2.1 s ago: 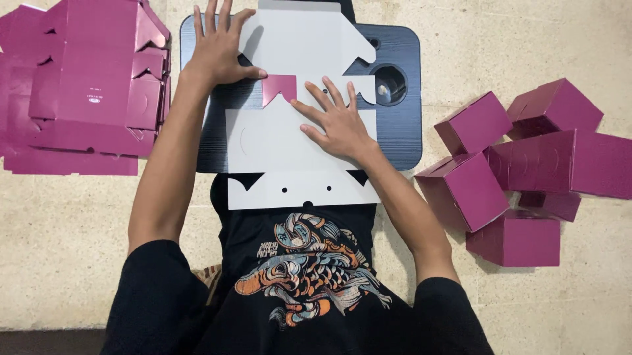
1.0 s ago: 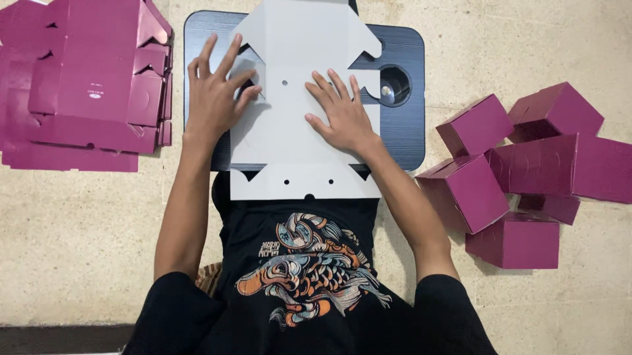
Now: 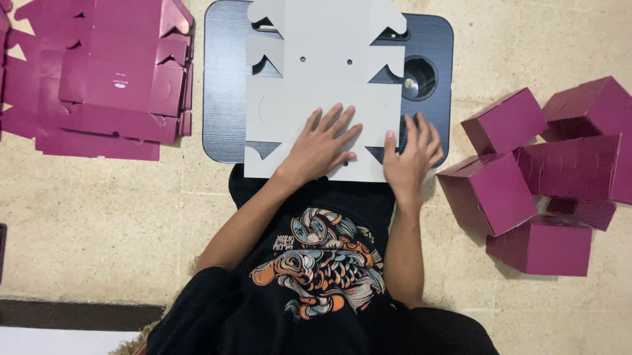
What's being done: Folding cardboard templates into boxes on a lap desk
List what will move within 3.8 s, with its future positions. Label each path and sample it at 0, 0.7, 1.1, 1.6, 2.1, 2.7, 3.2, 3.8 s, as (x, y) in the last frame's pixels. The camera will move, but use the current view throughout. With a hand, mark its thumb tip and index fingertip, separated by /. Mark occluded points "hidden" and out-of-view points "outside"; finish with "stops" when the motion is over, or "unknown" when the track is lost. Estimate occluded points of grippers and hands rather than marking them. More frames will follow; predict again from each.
left hand: (356, 156)/(360, 127) (356, 151)/(362, 123) (346, 106)/(347, 85) (344, 121)/(350, 81) (353, 130)/(354, 80) (352, 115)/(356, 78) (350, 107)/(356, 75) (355, 116)/(356, 75)
right hand: (390, 134)/(406, 116) (398, 122)/(402, 114) (365, 114)/(362, 101) (353, 125)/(362, 99) (362, 74)/(394, 35) (362, 73)/(390, 31) (360, 75)/(387, 29) (352, 127)/(385, 72)

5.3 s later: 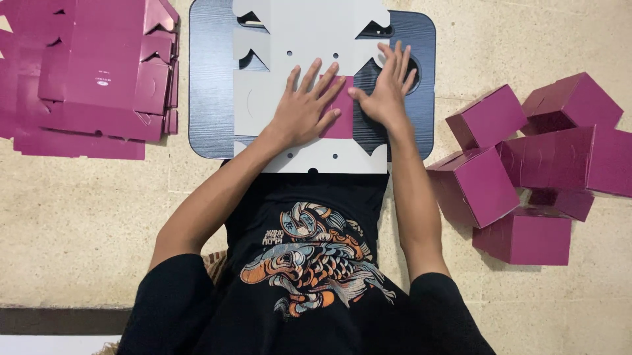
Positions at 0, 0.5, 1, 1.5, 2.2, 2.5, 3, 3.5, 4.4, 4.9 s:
left hand: (341, 111)/(345, 76) (341, 104)/(345, 73) (342, 109)/(345, 73) (344, 113)/(343, 73) (339, 104)/(343, 72) (341, 110)/(343, 73) (343, 113)/(343, 72) (344, 111)/(344, 72) (318, 84)/(318, 51) (309, 73)/(322, 58)
right hand: (342, 90)/(379, 47) (349, 79)/(372, 37) (345, 135)/(363, 78) (346, 78)/(373, 36) (339, 136)/(362, 86) (339, 118)/(371, 74) (353, 77)/(374, 40) (344, 134)/(364, 88) (307, 107)/(325, 68) (302, 85)/(312, 51)

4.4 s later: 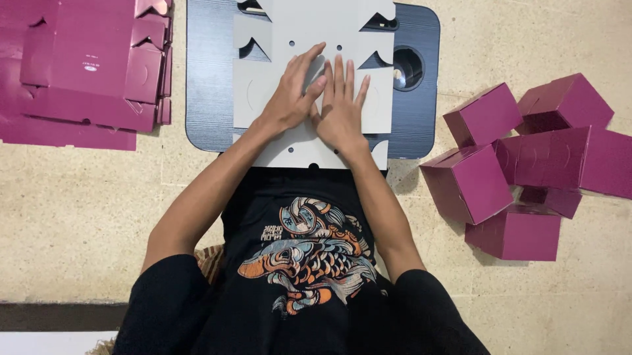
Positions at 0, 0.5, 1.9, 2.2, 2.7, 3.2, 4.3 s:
left hand: (324, 78)/(324, 44) (315, 66)/(327, 51) (287, 97)/(284, 65) (296, 109)/(282, 62) (287, 110)/(288, 78) (284, 96)/(286, 67) (283, 88)/(284, 68)
right hand: (309, 101)/(328, 61) (305, 78)/(316, 43) (305, 88)/(310, 47) (300, 101)/(305, 52) (298, 99)/(298, 57) (300, 103)/(298, 76) (302, 111)/(301, 81)

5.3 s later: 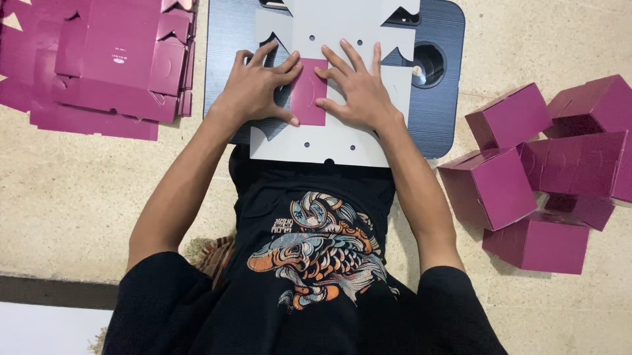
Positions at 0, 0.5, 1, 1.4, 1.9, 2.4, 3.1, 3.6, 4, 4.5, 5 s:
left hand: (298, 129)/(301, 64) (299, 107)/(300, 58) (299, 77)/(298, 42) (298, 126)/(307, 54) (302, 93)/(289, 8) (300, 58)/outside (298, 127)/(301, 41) (299, 69)/(290, 6) (300, 99)/(305, 18) (317, 151)/(344, 115) (313, 173)/(307, 115)
right hand: (314, 101)/(317, 72) (317, 96)/(317, 74) (317, 90)/(318, 71) (318, 88)/(319, 67) (320, 88)/(320, 69) (319, 87)/(323, 62) (330, 75)/(328, 48) (329, 77)/(327, 60) (329, 76)/(327, 58) (337, 84)/(331, 45) (334, 83)/(327, 60)

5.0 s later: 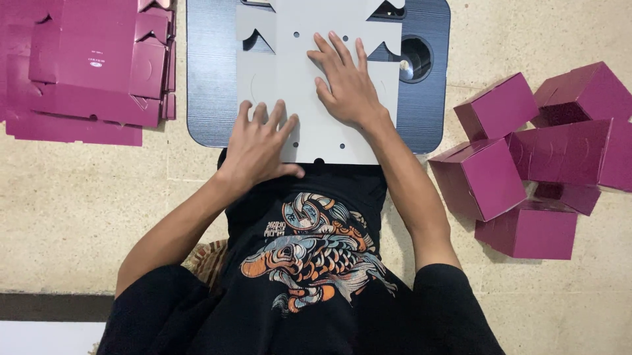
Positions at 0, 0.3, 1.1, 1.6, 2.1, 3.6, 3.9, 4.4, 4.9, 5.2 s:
left hand: (302, 172)/(292, 114) (282, 164)/(292, 120) (283, 116)/(291, 70) (296, 105)/(298, 72) (296, 96)/(303, 67) (293, 97)/(295, 89) (296, 108)/(313, 87) (281, 125)/(298, 83) (281, 123)/(295, 88) (283, 124)/(293, 91)
right hand: (319, 80)/(310, 56) (319, 79)/(308, 63) (339, 107)/(338, 93) (339, 103)/(331, 85) (338, 119)/(335, 89) (271, 121)/(269, 63) (305, 127)/(316, 65) (341, 126)/(356, 68) (327, 124)/(336, 65) (290, 124)/(281, 61)

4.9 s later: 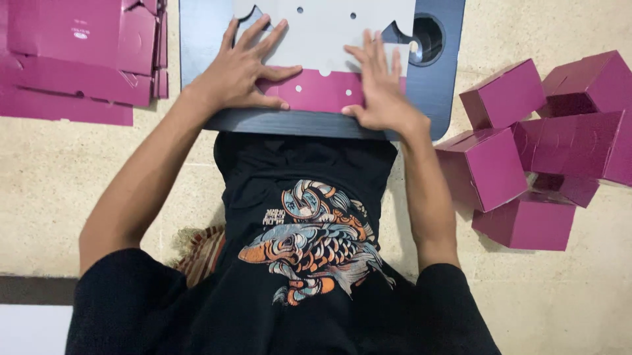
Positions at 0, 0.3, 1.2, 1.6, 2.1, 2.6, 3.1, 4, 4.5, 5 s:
white and magenta cardboard box template: (326, 20) (325, 19) (328, 20) (329, 18) (328, 19) (331, 17) (373, 15) (394, 57) (389, 64) (387, 63)
left hand: (286, 107)/(301, 70) (287, 108)/(298, 73) (298, 101)/(305, 64) (366, 129)/(372, 86) (339, 130)/(345, 96) (287, 114)/(280, 90) (305, 80)/(276, 35) (296, 115)/(300, 69) (281, 151)/(285, 109) (264, 137)/(279, 107)
right hand: (333, 110)/(345, 46) (294, 108)/(286, 40) (367, 110)/(383, 62) (370, 108)/(381, 68) (372, 107)/(382, 70) (373, 108)/(398, 78) (365, 127)/(374, 130) (321, 107)/(327, 63) (314, 119)/(315, 72) (316, 130)/(309, 85)

